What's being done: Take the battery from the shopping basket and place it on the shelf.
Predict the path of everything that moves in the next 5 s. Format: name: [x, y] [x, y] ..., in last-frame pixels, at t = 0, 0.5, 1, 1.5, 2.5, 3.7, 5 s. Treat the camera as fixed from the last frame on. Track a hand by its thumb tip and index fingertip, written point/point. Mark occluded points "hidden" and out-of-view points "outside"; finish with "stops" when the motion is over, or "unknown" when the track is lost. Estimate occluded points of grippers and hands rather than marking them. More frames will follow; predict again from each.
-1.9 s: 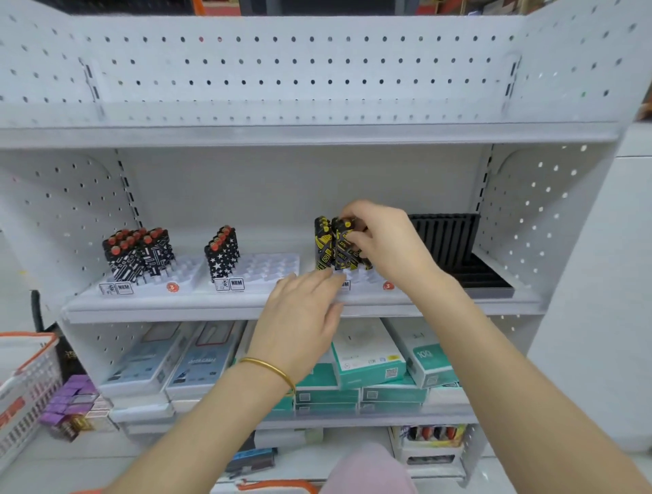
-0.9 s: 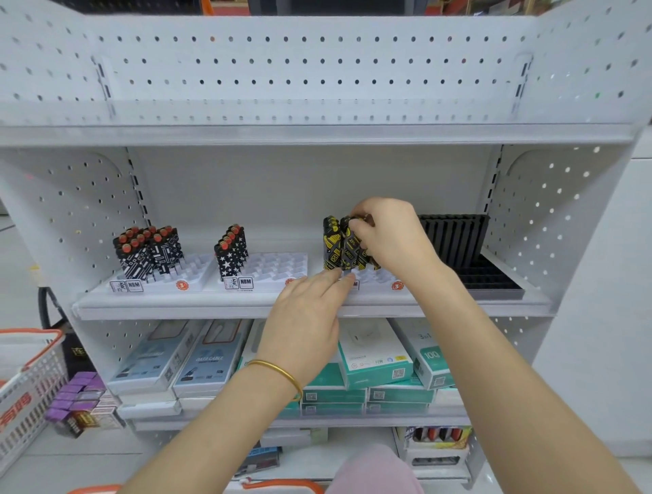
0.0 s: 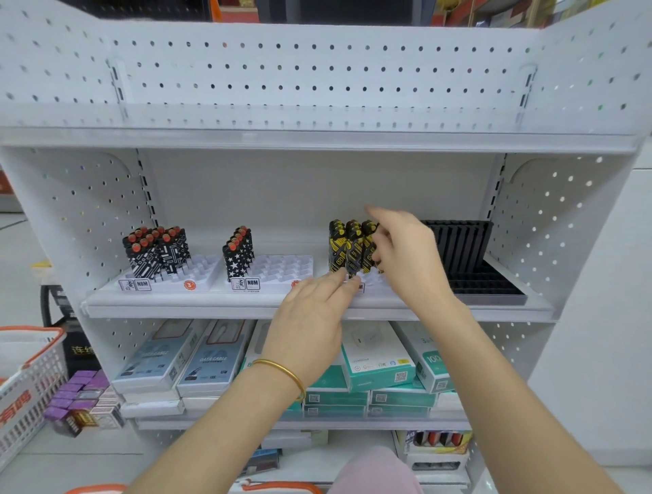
black lighter with white lettering: hidden hidden hidden hidden hidden [277, 458] [499, 233]
black lighter with white lettering: hidden hidden hidden hidden hidden [268, 477] [458, 333]
black lighter with white lettering: hidden hidden hidden hidden hidden outside [452, 376]
black and white patterned lighter: hidden hidden hidden hidden hidden [225, 442] [434, 300]
left hand: [321, 320]/[350, 283] outside/[240, 489] outside outside outside [257, 435]/[266, 424] [475, 331]/[477, 317]
right hand: [385, 230]/[363, 205] [256, 470]/[245, 460] outside outside outside [291, 462]/[285, 456] [488, 238]/[490, 219]

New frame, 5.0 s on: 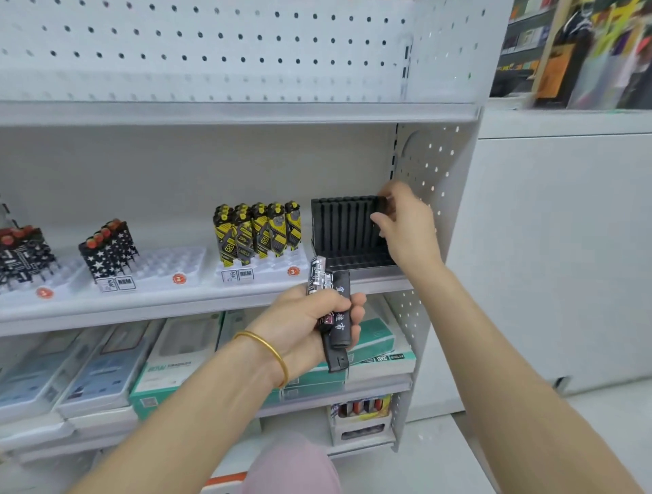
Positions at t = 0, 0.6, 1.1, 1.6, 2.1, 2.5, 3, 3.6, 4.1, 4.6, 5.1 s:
black lighter with white lettering: [341, 309] [349, 310] [391, 223] [391, 211] hidden hidden hidden hidden hidden hidden hidden
black lighter with white lettering: [335, 351] [341, 346] [338, 344] [331, 342] [310, 344] [301, 338] [274, 340] outside outside outside outside
black and white striped lighter: hidden [336, 281] [336, 287] [334, 285] [324, 283] [318, 288] [299, 281] [14, 240] outside outside hidden
black and white patterned lighter: [318, 279] [324, 277] [326, 283] [322, 282] [309, 280] [291, 274] [264, 282] outside outside outside outside
left hand: [354, 305]/[360, 291] [364, 297]/[365, 281] [364, 301]/[361, 291] [362, 299]/[359, 286] [355, 299]/[342, 287] [323, 282]/[332, 283] [297, 296]/[299, 279] [12, 312]/outside outside outside outside
right hand: [378, 213]/[380, 194] [342, 274]/[341, 279] [410, 204]/[403, 195] [399, 213]/[381, 197] [322, 256]/[320, 275] [324, 261]/[314, 258] [299, 257]/[288, 248] [17, 222]/outside outside outside outside

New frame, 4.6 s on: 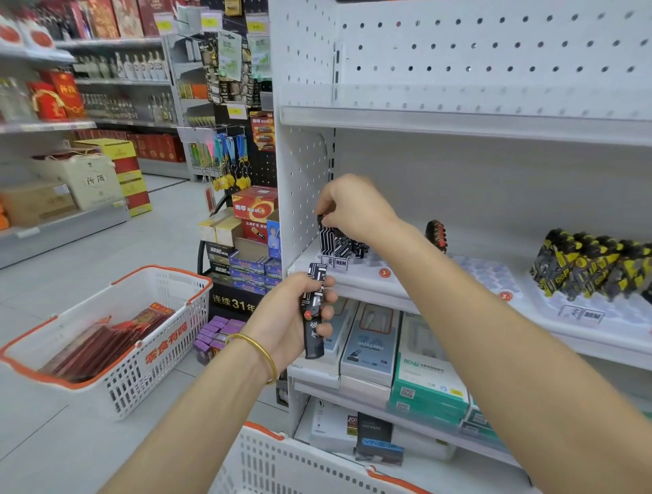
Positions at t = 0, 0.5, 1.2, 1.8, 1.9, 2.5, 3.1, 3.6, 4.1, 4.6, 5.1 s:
black lighter with white lettering: [313, 334] [314, 314] [336, 297] [338, 303] [337, 302] [338, 304] [370, 297] [620, 326] outside outside outside
black and white patterned lighter: [315, 289] [333, 277] [363, 272] [366, 247] [361, 249] [360, 235] hidden hidden hidden hidden hidden
left hand: [322, 285]/[336, 284] [341, 278]/[337, 262] [350, 256]/[351, 240] [356, 259]/[357, 260] [362, 267]/[352, 256] [349, 286]/[356, 273] [376, 285]/[386, 263] [592, 322]/[611, 306] outside outside outside
right hand: [328, 217]/[316, 211] [339, 261]/[325, 262] [362, 265]/[356, 240] [361, 224]/[354, 224] [357, 238]/[355, 223] [364, 223]/[352, 213] [389, 244]/[371, 229] [625, 335]/[643, 325] outside outside outside

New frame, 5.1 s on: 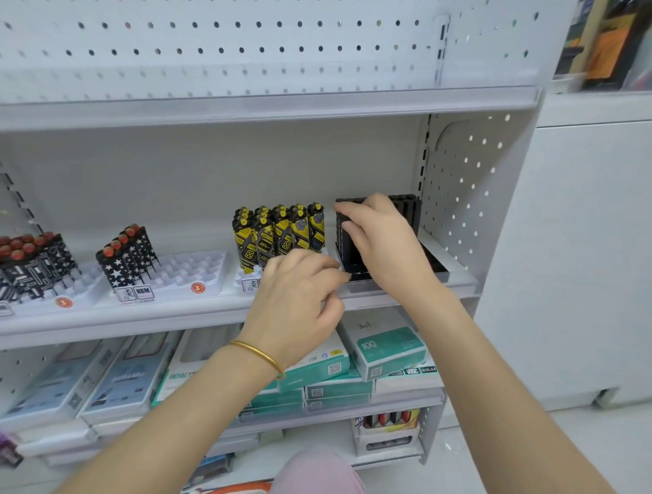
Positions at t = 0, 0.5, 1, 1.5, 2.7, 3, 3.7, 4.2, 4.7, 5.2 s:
left hand: [331, 289]/[345, 284] [284, 329]/[307, 310] outside outside outside outside outside outside outside outside
right hand: [346, 218]/[334, 195] [333, 276]/[309, 248] outside outside outside outside outside outside outside outside

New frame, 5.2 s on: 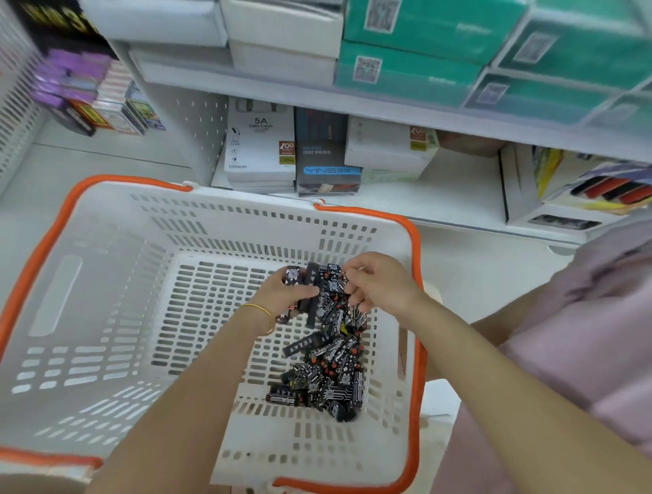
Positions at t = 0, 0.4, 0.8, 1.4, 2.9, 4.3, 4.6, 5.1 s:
black lighter with white lettering: [313, 300] [364, 235] outside hidden hidden hidden hidden hidden
black lighter with white lettering: [309, 280] [347, 204] [648, 33] hidden hidden hidden hidden hidden
bunch of patterned lighters: [291, 288] [316, 225] [552, 75] hidden hidden hidden hidden hidden
left hand: [322, 287]/[291, 267] [365, 217]/[356, 195] outside/[633, 12] unknown
right hand: [350, 270]/[341, 268] [372, 237]/[374, 209] outside unknown

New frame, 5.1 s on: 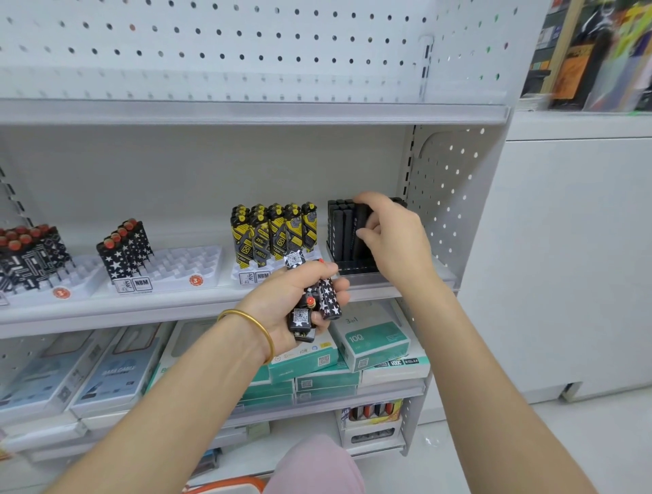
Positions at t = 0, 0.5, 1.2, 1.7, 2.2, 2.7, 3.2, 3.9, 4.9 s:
star-patterned lighter: [328, 298] [328, 298] [246, 291] [154, 222] [152, 232] [156, 239] stops
yellow and black lighter: hidden hidden hidden hidden [105, 306] [113, 311] [216, 297] [287, 235] hidden
bunch of patterned lighters: [301, 300] [301, 301] [220, 299] [90, 326] [73, 332] [77, 334] [160, 313] [216, 316] [179, 320]
left hand: [342, 267]/[334, 272] [342, 267]/[336, 272] [254, 248]/[247, 254] [132, 310]/[131, 291] [107, 331]/[134, 295] [104, 336]/[144, 293] [197, 324]/[237, 286] [252, 302]/[244, 300] [199, 287]/[220, 290]
right hand: [362, 227]/[352, 194] [363, 222]/[350, 194] [247, 287]/[256, 252] [162, 217]/[150, 189] [170, 222]/[146, 208] [127, 235]/[123, 236] [223, 261]/[227, 270] [289, 215]/[278, 204] [197, 270]/[188, 266]

